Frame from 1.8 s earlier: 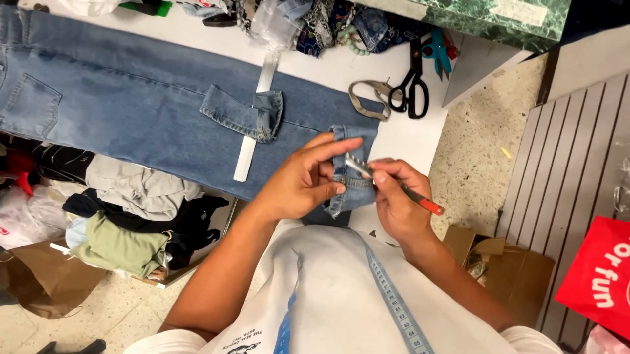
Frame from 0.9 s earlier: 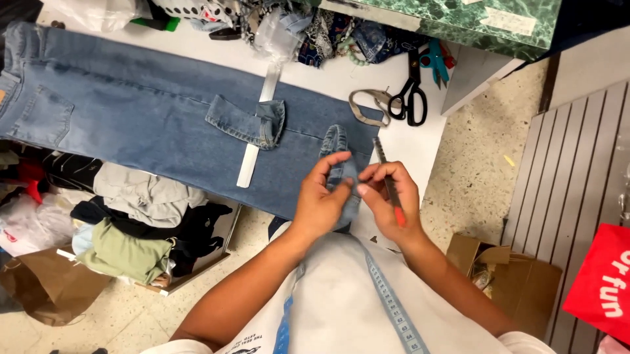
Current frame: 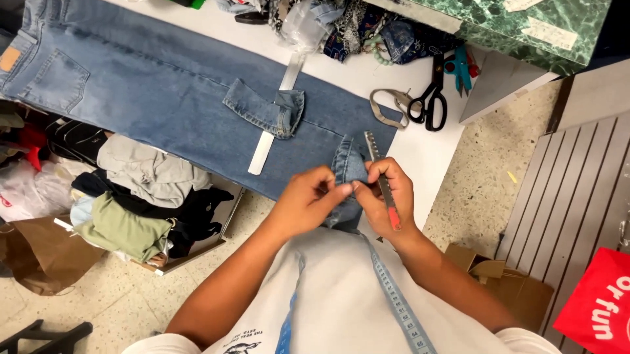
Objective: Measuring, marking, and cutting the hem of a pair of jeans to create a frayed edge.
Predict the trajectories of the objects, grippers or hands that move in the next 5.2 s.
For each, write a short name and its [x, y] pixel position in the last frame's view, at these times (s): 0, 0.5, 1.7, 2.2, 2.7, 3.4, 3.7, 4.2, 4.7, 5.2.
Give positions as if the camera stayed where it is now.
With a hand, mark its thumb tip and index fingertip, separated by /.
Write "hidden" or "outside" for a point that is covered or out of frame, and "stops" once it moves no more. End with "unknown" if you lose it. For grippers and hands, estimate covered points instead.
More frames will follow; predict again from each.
cut-off denim hem piece: [348, 169] [351, 165] [348, 146] [350, 155] [357, 154] [362, 163] [359, 159] [343, 143] [340, 156] [350, 150]
metal craft knife with red end: [382, 181] [391, 178] [409, 221] [418, 215] [423, 216] [427, 227] [416, 221] [408, 181] [419, 185] [415, 219]
left hand: [348, 190]/[331, 195] [353, 184]/[341, 174] [344, 160]/[349, 178] [353, 179]/[346, 196] [359, 179]/[350, 197] [352, 183]/[345, 207] [347, 181]/[337, 202] [353, 150]/[337, 174] [329, 155]/[335, 188] [356, 175]/[359, 208]
right hand: [357, 181]/[369, 183] [365, 171]/[383, 178] [373, 202]/[362, 192] [380, 195]/[389, 190] [379, 191]/[391, 193] [386, 202]/[399, 199] [376, 194]/[381, 198] [355, 154]/[372, 154] [357, 156]/[378, 141] [393, 203]/[409, 197]

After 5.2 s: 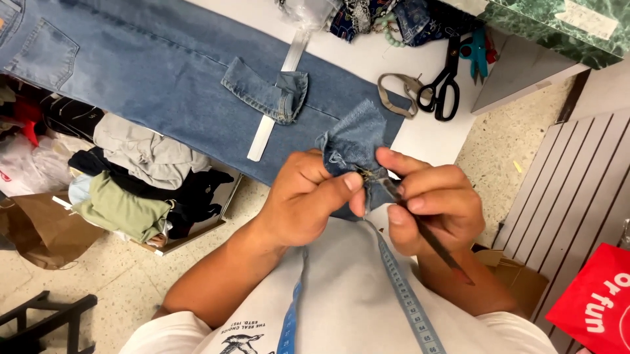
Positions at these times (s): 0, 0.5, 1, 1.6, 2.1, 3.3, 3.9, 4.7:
cut-off denim hem piece: [356, 149] [356, 147] [362, 156] [340, 180] [313, 160] [329, 144] [331, 153] [355, 167]
metal craft knife with red end: [423, 228] [428, 236] [435, 235] [384, 175] [368, 162] [384, 198] [385, 164] [410, 177]
left hand: [362, 177]/[362, 211] [363, 182]/[354, 218] [349, 181]/[333, 218] [340, 163]/[344, 134] [324, 192]/[330, 185] [327, 166]/[320, 104] [337, 182]/[340, 152] [354, 199]/[362, 143]
right hand: [400, 209]/[418, 204] [379, 200]/[395, 196] [392, 207]/[408, 204] [348, 193]/[342, 194] [333, 170]/[328, 168] [352, 189]/[354, 189] [349, 156]/[350, 154] [382, 165]/[380, 165]

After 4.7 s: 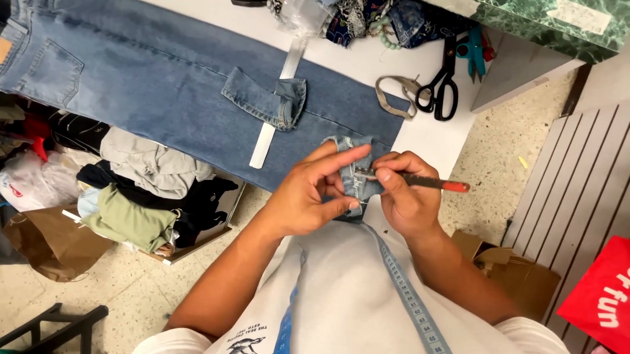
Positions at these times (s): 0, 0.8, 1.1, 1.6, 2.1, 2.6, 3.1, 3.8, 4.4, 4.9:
cut-off denim hem piece: [356, 172] [334, 172] [337, 173] [330, 165] [341, 176] [340, 177] [336, 181] [338, 182] [334, 173] [332, 162]
metal craft knife with red end: [411, 180] [380, 176] [387, 169] [404, 241] [415, 243] [413, 240] [411, 242] [411, 240] [384, 162] [409, 193]
left hand: [356, 203]/[362, 148] [322, 164]/[312, 165] [316, 173]/[321, 191] [334, 185]/[335, 201] [339, 211]/[335, 225] [338, 208]/[331, 225] [332, 219]/[324, 232] [326, 220]/[317, 235] [332, 159]/[326, 174] [320, 165]/[328, 189]
right hand: [383, 169]/[382, 169] [336, 165]/[360, 163] [344, 158]/[365, 156] [367, 227]/[350, 219] [370, 229]/[384, 231] [369, 225]/[383, 231] [372, 234]/[389, 232] [375, 229]/[384, 237] [340, 148]/[354, 142] [362, 172]/[373, 158]

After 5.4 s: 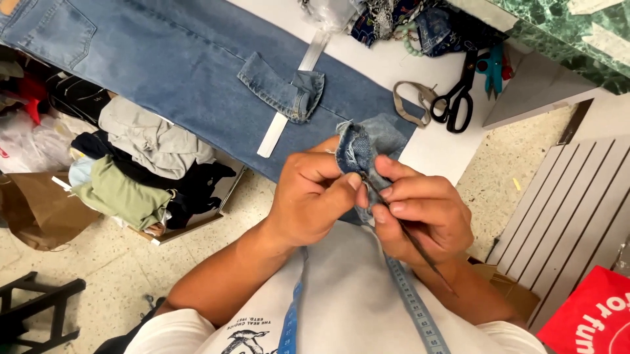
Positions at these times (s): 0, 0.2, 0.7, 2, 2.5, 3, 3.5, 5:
cut-off denim hem piece: [364, 152] [362, 151] [355, 164] [323, 190] [341, 203] [334, 204] [328, 188] [325, 157]
metal craft knife with red end: [408, 234] [417, 237] [426, 226] [377, 170] [396, 203] [383, 194] [370, 195] [374, 172]
left hand: [363, 179]/[365, 202] [364, 185]/[365, 207] [355, 193]/[347, 212] [334, 221]/[342, 221] [343, 233]/[348, 232] [334, 240]/[347, 230] [325, 217]/[322, 153] [311, 165]/[305, 144]
right hand: [373, 206]/[395, 208] [376, 201]/[391, 206] [381, 206]/[391, 206] [345, 204]/[345, 195] [358, 216]/[358, 213] [348, 216]/[348, 212] [342, 206]/[342, 203] [342, 171]/[343, 170]

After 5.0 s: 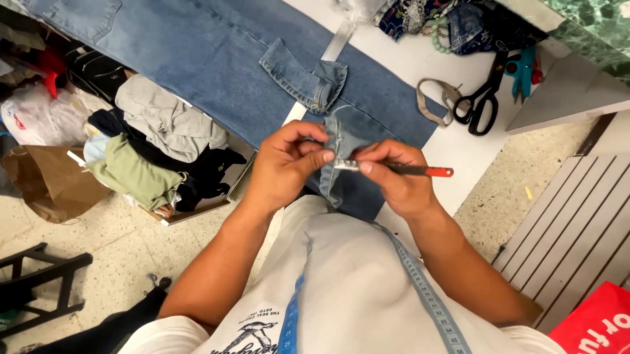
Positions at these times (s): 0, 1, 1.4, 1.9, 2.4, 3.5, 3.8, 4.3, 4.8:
cut-off denim hem piece: [345, 149] [371, 147] [377, 138] [383, 142] [373, 146] [385, 153] [379, 152] [367, 150] [382, 156]
metal craft knife with red end: [394, 168] [425, 178] [428, 179] [428, 196] [432, 172] [431, 183] [428, 186] [417, 172] [426, 191]
left hand: [331, 156]/[326, 134] [366, 182]/[378, 127] [374, 171]/[389, 115] [377, 167]/[394, 103] [369, 177]/[379, 150] [373, 178]/[397, 115] [373, 169]/[386, 110] [368, 178]/[375, 126] [380, 188]/[398, 136]
right hand: [361, 165]/[362, 164] [402, 158]/[393, 153] [405, 163]/[399, 156] [402, 177]/[398, 174] [400, 162]/[396, 159] [405, 170]/[398, 165] [401, 177]/[399, 175] [392, 161]/[386, 156] [400, 178]/[395, 175]

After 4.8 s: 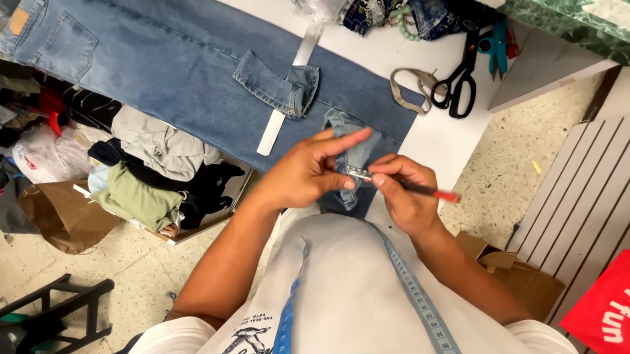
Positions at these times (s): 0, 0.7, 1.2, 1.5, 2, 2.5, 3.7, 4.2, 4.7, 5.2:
cut-off denim hem piece: [352, 155] [344, 158] [346, 169] [344, 172] [338, 174] [346, 167] [341, 153] [360, 149] [369, 156] [362, 156]
metal craft knife with red end: [402, 184] [395, 187] [402, 177] [395, 187] [395, 191] [398, 194] [399, 167] [417, 186] [430, 194] [420, 167]
left hand: [354, 186]/[363, 133] [339, 175]/[337, 145] [344, 196]/[341, 149] [342, 187]/[339, 148] [348, 202]/[347, 163] [347, 197]/[351, 144] [348, 176]/[341, 127] [361, 179]/[364, 119] [367, 184]/[368, 120] [359, 177]/[359, 123]
right hand: [374, 174]/[370, 172] [368, 191]/[359, 186] [383, 168]/[367, 165] [369, 182]/[358, 178] [365, 186]/[364, 179] [371, 183]/[369, 182] [370, 159]/[366, 154] [384, 173]/[384, 168] [396, 185]/[394, 183] [386, 155]/[384, 152]

